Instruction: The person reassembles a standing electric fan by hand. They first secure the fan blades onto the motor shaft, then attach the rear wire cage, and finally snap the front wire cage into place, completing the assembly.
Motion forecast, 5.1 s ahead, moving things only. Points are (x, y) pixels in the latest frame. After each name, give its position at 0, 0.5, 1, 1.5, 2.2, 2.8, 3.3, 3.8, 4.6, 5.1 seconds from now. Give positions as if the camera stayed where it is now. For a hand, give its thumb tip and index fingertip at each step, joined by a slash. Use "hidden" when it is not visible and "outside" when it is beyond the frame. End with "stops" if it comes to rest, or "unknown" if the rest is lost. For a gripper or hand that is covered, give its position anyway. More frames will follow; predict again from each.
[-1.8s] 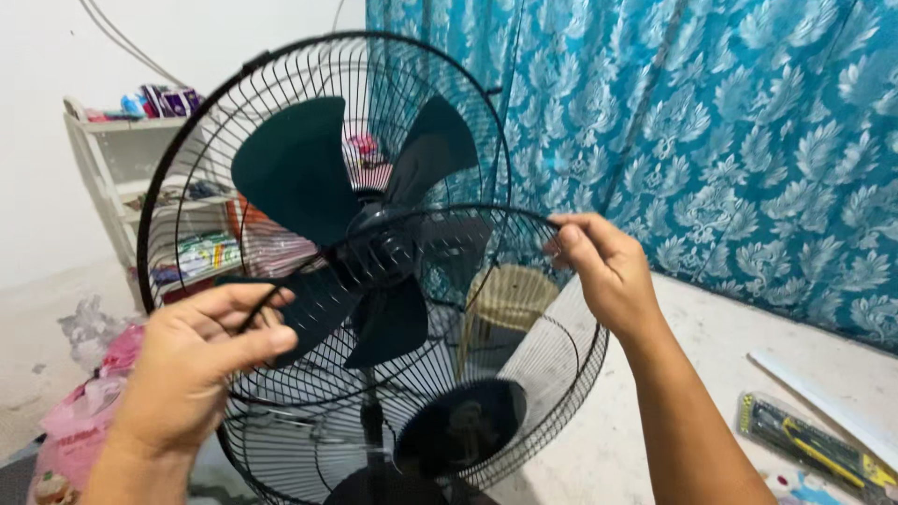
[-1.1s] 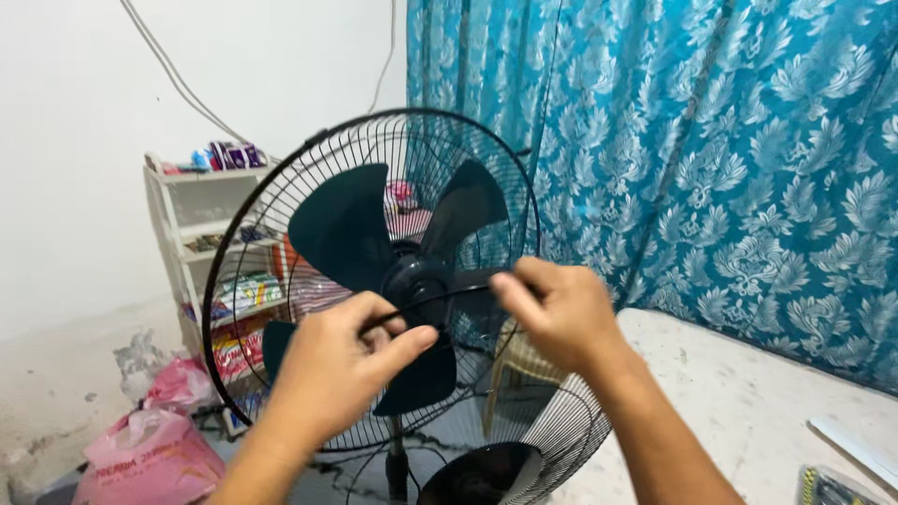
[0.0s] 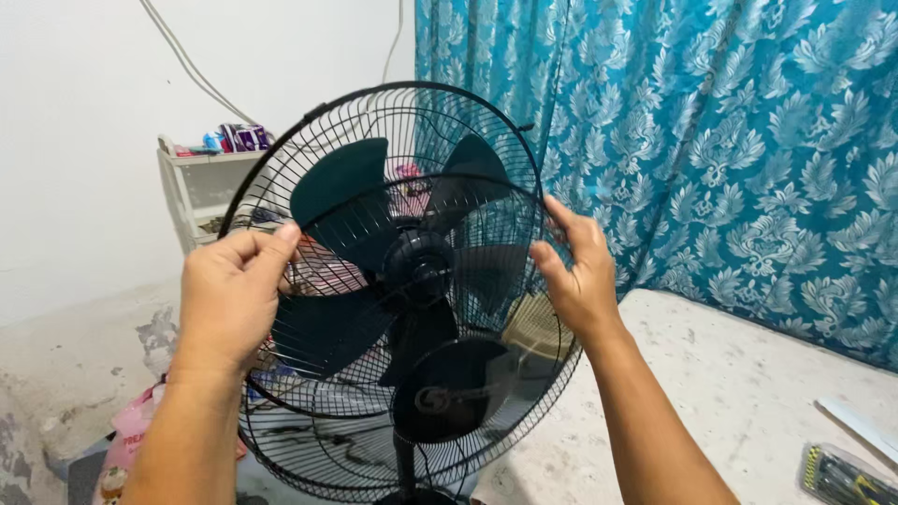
black wire front fan cage with round logo cap: (421, 351) (416, 307) (417, 271) (414, 263) (416, 259) (421, 261) (421, 257) (424, 267) (419, 282) (435, 279)
left hand: (291, 228)/(296, 257) (357, 266)/(294, 207) (349, 231)/(276, 178) (353, 221)/(274, 172) (338, 206)/(260, 173) (341, 196)/(263, 162) (340, 194)/(262, 160) (324, 197)/(276, 180) (260, 161)/(264, 131) (281, 172)/(282, 148)
right hand: (533, 247)/(551, 199) (522, 230)/(539, 184) (503, 185)/(517, 139) (501, 172)/(520, 130) (492, 166)/(509, 131) (490, 164)/(507, 132) (489, 160)/(511, 127) (474, 165)/(502, 125) (470, 205)/(500, 192) (543, 146)/(555, 161)

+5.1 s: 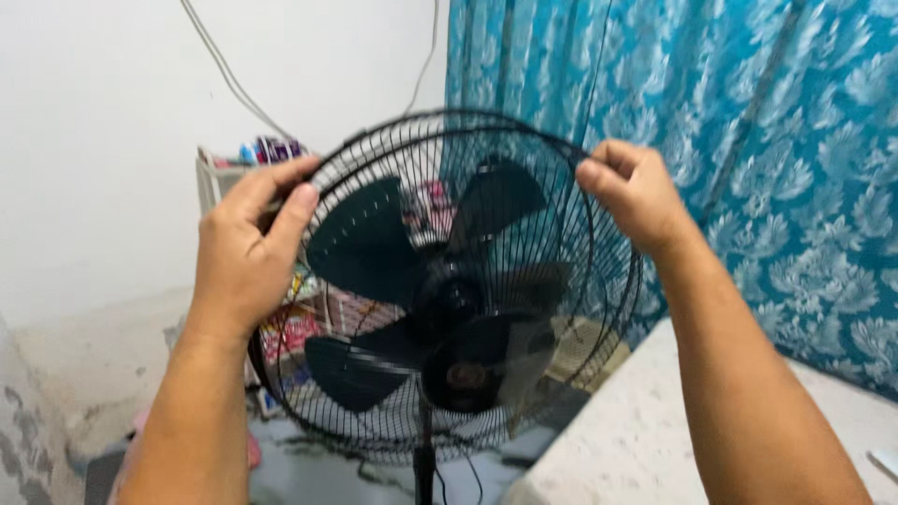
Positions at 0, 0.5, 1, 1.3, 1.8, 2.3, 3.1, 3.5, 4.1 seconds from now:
black wire front fan cage with round logo cap: (463, 309) (465, 299) (458, 293) (457, 303) (449, 335) (448, 291) (435, 278) (430, 274) (423, 267)
left hand: (307, 188)/(310, 164) (312, 192)/(320, 209) (304, 179)/(313, 200) (306, 183)/(317, 211) (309, 224)/(316, 236) (253, 404)/(237, 376) (368, 438)/(330, 420) (354, 418)/(321, 399) (336, 392)/(316, 375)
right hand: (583, 170)/(595, 186) (580, 165)/(586, 177) (580, 153)/(584, 171) (637, 173)/(611, 213) (607, 325)/(583, 320) (634, 281)/(618, 314) (603, 267)/(589, 296) (607, 273)/(594, 308) (606, 287)/(584, 319)

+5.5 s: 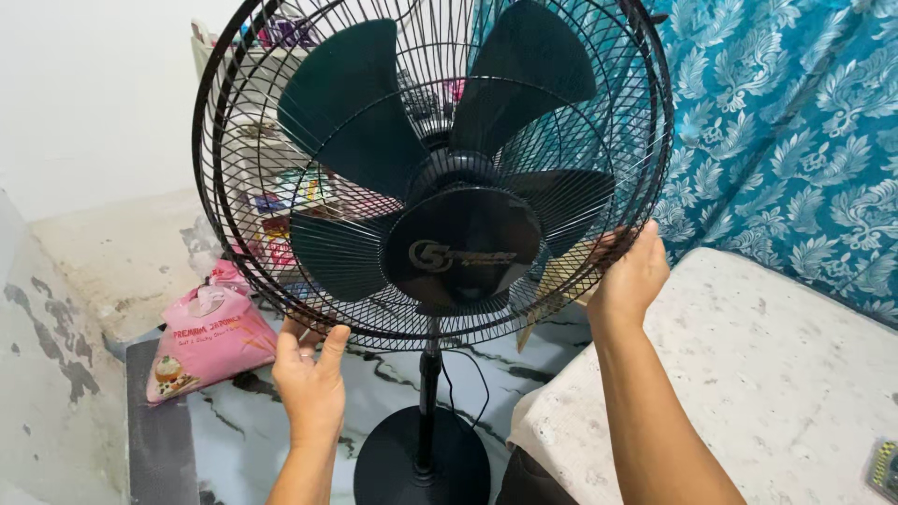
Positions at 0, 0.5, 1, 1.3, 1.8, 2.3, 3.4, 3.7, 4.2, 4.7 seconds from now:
black wire front fan cage with round logo cap: (443, 185) (448, 180) (448, 183) (440, 179) (442, 180) (437, 182) (434, 193) (434, 201) (433, 191) (434, 190)
left hand: (344, 328)/(315, 307) (348, 325)/(313, 309) (351, 330)/(316, 314) (350, 327)/(317, 306) (347, 328)/(321, 306) (340, 322)/(316, 300) (338, 334)/(282, 306) (340, 338)/(280, 308) (337, 337)/(278, 303) (340, 338)/(293, 299)
right hand: (656, 225)/(621, 234) (649, 222)/(621, 238) (647, 223)/(620, 235) (646, 220)/(620, 237) (641, 223)/(620, 240) (632, 226)/(614, 249) (636, 223)/(614, 226) (650, 224)/(623, 217) (648, 229)/(618, 228) (653, 236)/(619, 230)

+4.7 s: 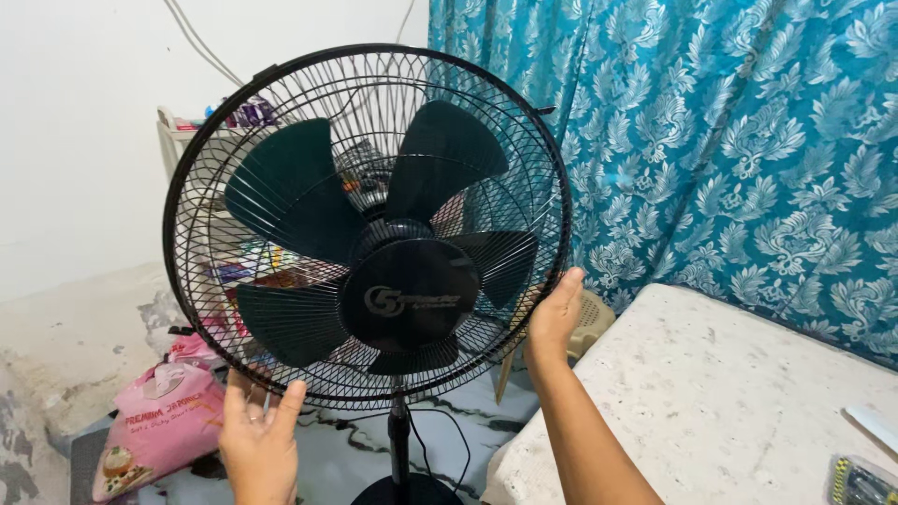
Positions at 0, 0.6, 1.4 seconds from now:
left hand: (299, 391)/(253, 357) (298, 396)/(233, 357) (431, 261)/(371, 162)

